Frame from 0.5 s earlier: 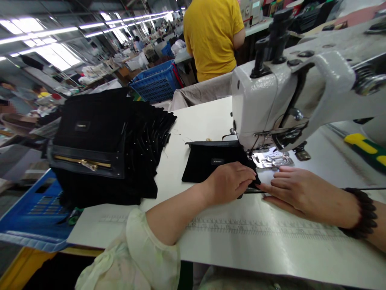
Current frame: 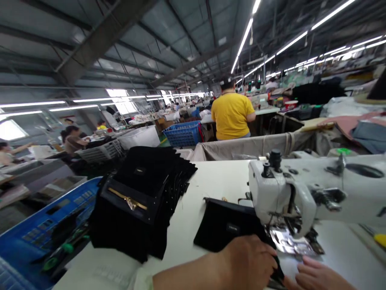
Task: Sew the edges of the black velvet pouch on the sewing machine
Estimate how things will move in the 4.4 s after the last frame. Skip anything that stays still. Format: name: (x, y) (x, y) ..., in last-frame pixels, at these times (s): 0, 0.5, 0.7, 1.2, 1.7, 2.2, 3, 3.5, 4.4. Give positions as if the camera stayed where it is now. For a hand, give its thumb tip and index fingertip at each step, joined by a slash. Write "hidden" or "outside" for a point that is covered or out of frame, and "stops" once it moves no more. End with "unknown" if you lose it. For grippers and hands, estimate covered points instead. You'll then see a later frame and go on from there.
black velvet zipper pouch: (233, 230) (234, 230) (235, 226) (236, 231) (236, 230) (236, 228) (235, 222) (234, 220) (234, 218)
left hand: (276, 275)/(273, 270) (278, 276)/(275, 263) (277, 275)/(277, 265) (277, 274)/(277, 271) (279, 279)/(277, 271) (277, 275)/(278, 270) (272, 262)/(275, 258) (270, 260)/(273, 255) (269, 257)/(272, 253)

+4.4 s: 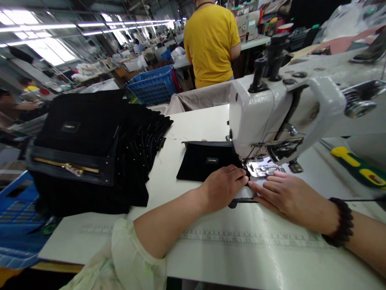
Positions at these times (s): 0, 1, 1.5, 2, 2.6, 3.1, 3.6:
yellow and green screwdriver: (350, 161) (350, 161) (350, 161) (356, 162) (344, 162) (344, 164) (319, 175)
right hand: (255, 195)/(250, 185) (354, 153)/(354, 156) outside (362, 161)/(353, 151) (354, 149)/(361, 145) (353, 160)/(374, 143) (337, 183)/(340, 161)

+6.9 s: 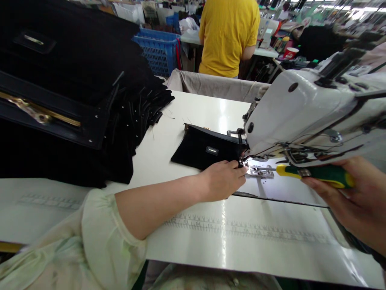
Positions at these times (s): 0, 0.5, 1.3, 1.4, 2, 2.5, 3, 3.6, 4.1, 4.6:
yellow and green screwdriver: (305, 172) (311, 173) (310, 173) (310, 171) (311, 173) (313, 174) (303, 179) (303, 174) stops
left hand: (235, 183)/(240, 180) (235, 181)/(239, 180) (234, 180)/(239, 179) (234, 180)/(239, 179) (234, 181)/(239, 180) (232, 180)/(240, 179) (234, 180)/(239, 177) (234, 182)/(238, 177) (233, 183)/(238, 178) (240, 175)/(240, 175)
right hand: (306, 180)/(311, 167) (321, 186)/(313, 172) (316, 184)/(316, 167) (312, 183)/(316, 164) (318, 180)/(317, 166) (313, 173)/(324, 170) (302, 191)/(287, 181) (248, 186)/(243, 178) (250, 188)/(243, 181) unknown

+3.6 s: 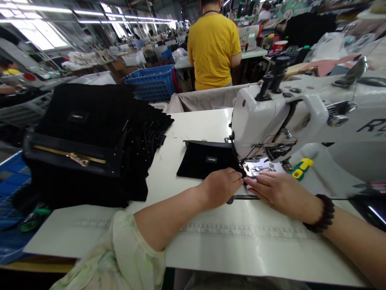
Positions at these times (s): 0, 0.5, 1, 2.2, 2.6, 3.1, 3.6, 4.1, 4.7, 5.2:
black velvet zipper pouch: (211, 161) (211, 162) (212, 161) (212, 159) (211, 155) (211, 152) (211, 151) (210, 151) (205, 173) (223, 207)
left hand: (237, 186)/(241, 181) (237, 187)/(241, 181) (240, 178)/(242, 178) (239, 182)/(240, 180) (236, 178)/(239, 174) (234, 174)/(238, 170) (235, 175)/(238, 169) (234, 174)/(237, 170) (228, 184)/(221, 166) (236, 208)/(235, 181)

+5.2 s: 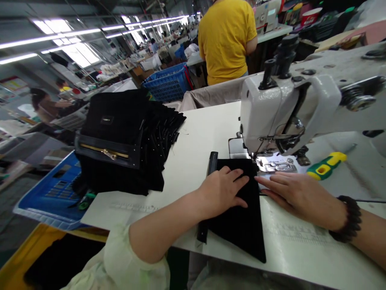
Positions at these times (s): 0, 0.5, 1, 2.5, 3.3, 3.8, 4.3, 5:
black velvet zipper pouch: (233, 201) (224, 196) (235, 205) (246, 211) (243, 208) stops
left hand: (247, 203)/(246, 176) (222, 175)/(227, 164) (249, 188)/(248, 172) (251, 184)/(256, 177) (262, 239)/(257, 208) (243, 242)/(250, 230) (264, 263)/(267, 249) (270, 271)/(267, 244)
right hand: (265, 188)/(258, 180) (258, 194)/(253, 185) (266, 196)/(254, 190) (270, 211)/(271, 219) (283, 231)/(269, 229) (289, 270)/(269, 253) (289, 275)/(287, 286) (288, 275)/outside

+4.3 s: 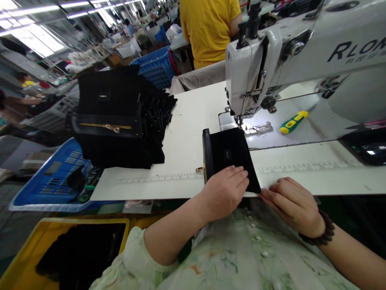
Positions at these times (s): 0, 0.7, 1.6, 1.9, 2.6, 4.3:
black velvet zipper pouch: (230, 160) (231, 161) (230, 161) (229, 157) (227, 148) (222, 126)
left hand: (247, 186)/(250, 181) (252, 194)/(250, 180) (245, 161)/(245, 152) (244, 157)/(244, 148) (247, 162)/(245, 154) (236, 145)/(240, 142)
right hand: (264, 193)/(262, 196) (263, 194)/(266, 200) (269, 191)/(257, 192) (272, 187)/(255, 185) (267, 177)/(251, 176) (248, 145)/(243, 145)

